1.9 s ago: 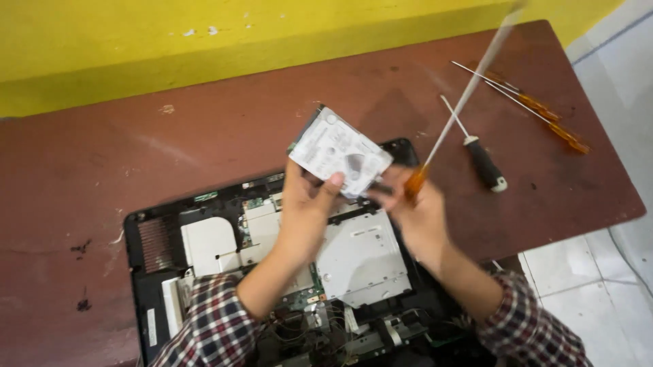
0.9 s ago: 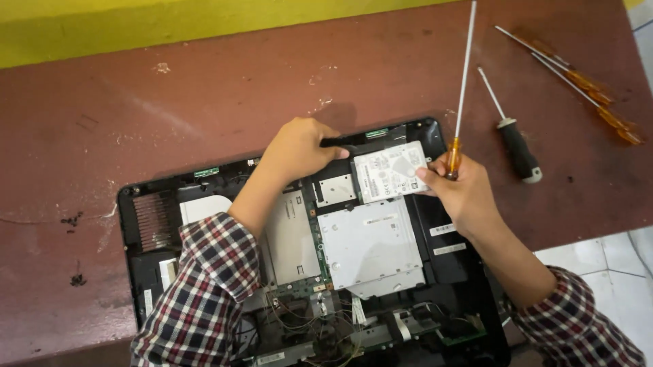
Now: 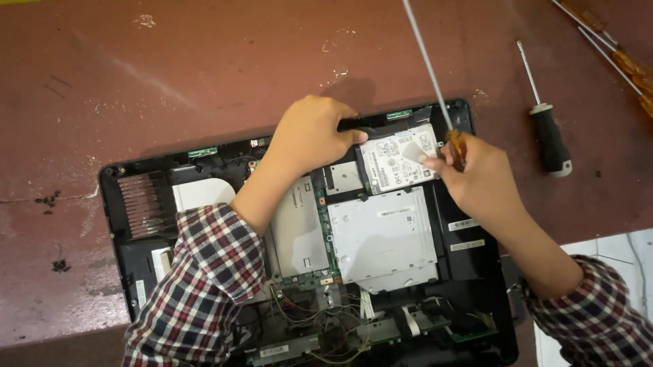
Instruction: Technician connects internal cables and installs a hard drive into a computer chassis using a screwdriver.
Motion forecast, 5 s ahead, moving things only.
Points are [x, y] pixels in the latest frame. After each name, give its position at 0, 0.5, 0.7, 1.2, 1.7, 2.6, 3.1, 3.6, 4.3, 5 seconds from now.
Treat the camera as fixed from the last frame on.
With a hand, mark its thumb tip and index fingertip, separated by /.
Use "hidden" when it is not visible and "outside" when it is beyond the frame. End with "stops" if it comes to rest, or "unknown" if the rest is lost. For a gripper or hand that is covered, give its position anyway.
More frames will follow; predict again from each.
silver hard drive with white label: [400, 159] [405, 157] [405, 161] [400, 166] [387, 167] [369, 168] [361, 170] stops
long orange-handled screwdriver: [447, 118] [472, 120] [458, 108] [453, 114] [436, 111] [443, 113] [436, 116] [491, 120] outside outside
left hand: [360, 139]/[357, 121] [370, 159]/[354, 122] [367, 169]/[350, 128] [364, 133]/[357, 114] [362, 135]/[361, 117] [355, 134]/[358, 118] [357, 133]/[359, 115] [368, 130]/[359, 112] [388, 154]/[376, 113] [386, 151]/[379, 108]
right hand: [427, 162]/[454, 167] [420, 159]/[456, 169] [427, 162]/[457, 166] [425, 168]/[455, 166] [403, 166]/[427, 149] [417, 157]/[436, 166] [419, 162]/[433, 164] [468, 162]/[479, 147] outside outside

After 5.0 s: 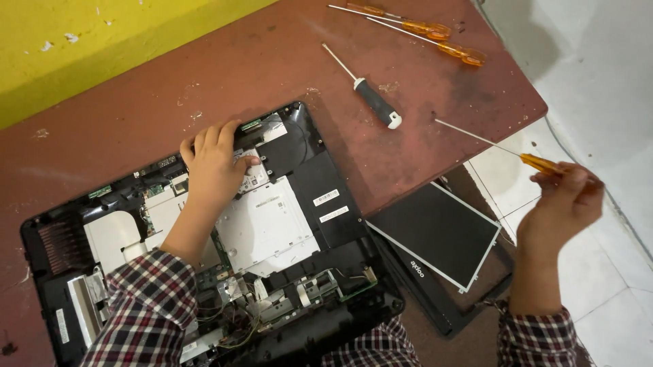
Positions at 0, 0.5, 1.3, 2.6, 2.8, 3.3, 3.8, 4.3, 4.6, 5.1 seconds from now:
long orange-handled screwdriver: [518, 155] [526, 149] [445, 163] [373, 222] [398, 223] [407, 223] [367, 180] [337, 100] [313, 113] [309, 111]
small black screw: [434, 116] [449, 110] [338, 124] [257, 209] [268, 204] [277, 216] [283, 205] [288, 165] [281, 163] [283, 163]
left hand: [256, 156]/[236, 124] [254, 154]/[235, 122] [285, 160]/[290, 144] [232, 233]/[236, 226] [213, 231]/[222, 221] [224, 240]/[227, 232] [231, 226]/[227, 210] [270, 219]/[249, 184] [284, 224]/[257, 185] [283, 222]/[256, 183]
right hand: [585, 170]/[568, 171] [585, 167]/[573, 169] [526, 182]/[501, 174] [464, 237]/[439, 219] [495, 252]/[456, 226] [444, 215]/[428, 220] [298, 197]/[297, 200] [286, 134]/[288, 145] [264, 139]/[270, 146] [264, 138]/[271, 147]

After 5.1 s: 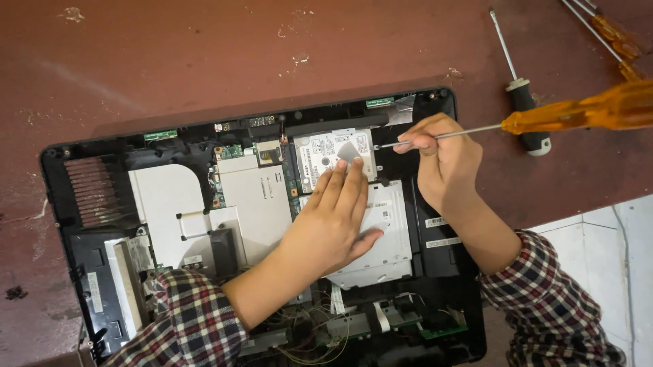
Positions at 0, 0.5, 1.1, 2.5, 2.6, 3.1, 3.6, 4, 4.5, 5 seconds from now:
long orange-handled screwdriver: [503, 125] [485, 134] [455, 149] [464, 178] [472, 157] [476, 166] [469, 174] [477, 186] [485, 187] [464, 167]
left hand: [383, 232]/[364, 177] [382, 233]/[364, 179] [455, 180]/[448, 157] [438, 172]/[472, 166] [447, 171]/[472, 170] [444, 168]/[458, 169] [466, 201]/[475, 183] [481, 187]/[473, 188] [474, 189]/[468, 190] [447, 187]/[449, 174]
right hand: [420, 139]/[408, 144] [398, 139]/[403, 145] [400, 142]/[414, 155] [477, 221]/[500, 132] [504, 214]/[495, 172] [464, 153]/[528, 167] [438, 167]/[523, 188] [558, 216]/[518, 184] [511, 209]/[543, 131] [420, 157]/[526, 198]

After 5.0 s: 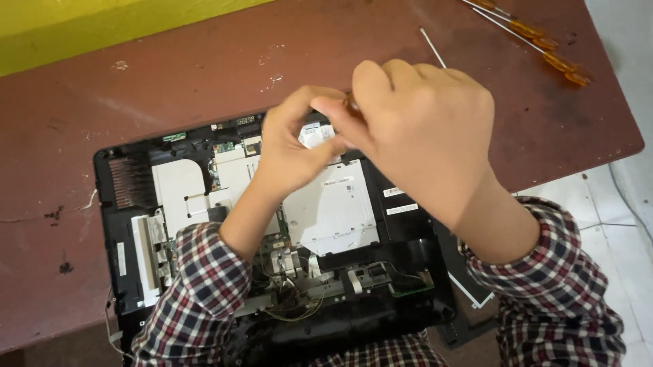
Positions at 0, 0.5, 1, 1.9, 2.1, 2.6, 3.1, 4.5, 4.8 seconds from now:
long orange-handled screwdriver: [349, 103] [376, 104] outside [627, 173] [599, 181] [479, 205] [493, 225] [415, 110] [412, 113]
small black screw: [527, 109] [527, 109] [527, 109] [530, 107] [486, 127] [341, 200] [341, 208] [347, 151] [347, 156]
left hand: [349, 124]/[345, 112] [354, 122]/[375, 103] [347, 218]/[359, 195] [347, 223]/[357, 198] [349, 212]/[353, 192] [335, 221]/[339, 207] [331, 227]/[332, 222] [359, 223]/[331, 162] [360, 227]/[332, 162]
right hand: [314, 96]/[388, 115] [383, 107]/[390, 103] outside outside [647, 202]/[633, 187] [530, 213]/[510, 197] [547, 240]/[527, 215] [371, 123]/[368, 132] [369, 124]/[365, 136]

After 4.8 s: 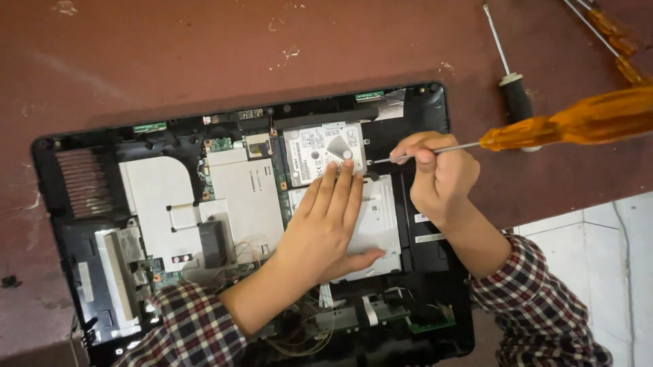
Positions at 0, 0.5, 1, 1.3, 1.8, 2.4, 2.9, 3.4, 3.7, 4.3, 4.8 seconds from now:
long orange-handled screwdriver: [483, 143] [481, 154] [442, 166] [439, 155] [438, 158] [463, 206] [470, 213] [475, 204] [465, 212] [470, 198] [465, 223]
left hand: [383, 256]/[359, 178] [382, 251]/[360, 178] [379, 246]/[361, 178] [387, 218]/[381, 166] [428, 193]/[453, 183] [441, 213]/[443, 206] [442, 241]/[455, 202] [456, 240]/[458, 201] [399, 202]/[455, 210] [471, 240]/[461, 188] [419, 199]/[471, 212]
right hand: [423, 148]/[409, 155] [420, 156]/[407, 154] [379, 164]/[392, 165] [382, 156]/[417, 185] [422, 161]/[417, 153] [456, 242]/[551, 231] [420, 223]/[559, 246] [427, 208]/[563, 235] [566, 263]/[494, 228] [465, 183]/[549, 222] [603, 244]/[492, 217]

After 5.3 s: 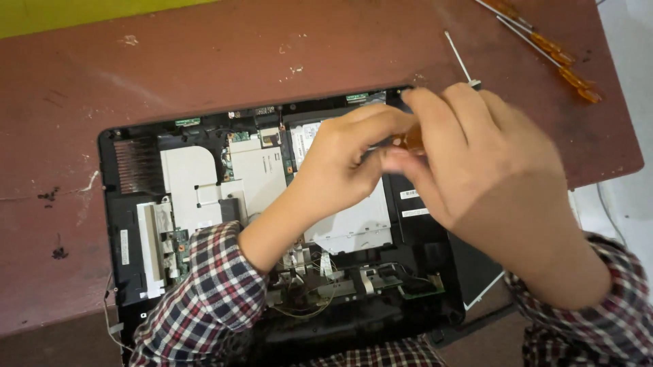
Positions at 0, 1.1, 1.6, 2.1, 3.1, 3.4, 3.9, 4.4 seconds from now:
long orange-handled screwdriver: [406, 140] [406, 111] [432, 125] [432, 166] [432, 227] [405, 224] [459, 208] [446, 192]
left hand: [399, 144]/[417, 136] [330, 168]/[339, 147] [330, 169]/[331, 154] [271, 229]/[266, 202] [209, 358]/[238, 337] outside/[253, 344] outside/[101, 348] [141, 348]/[120, 317]
right hand: [396, 146]/[424, 129] [423, 91]/[420, 41] [489, 65]/[520, 111] unknown

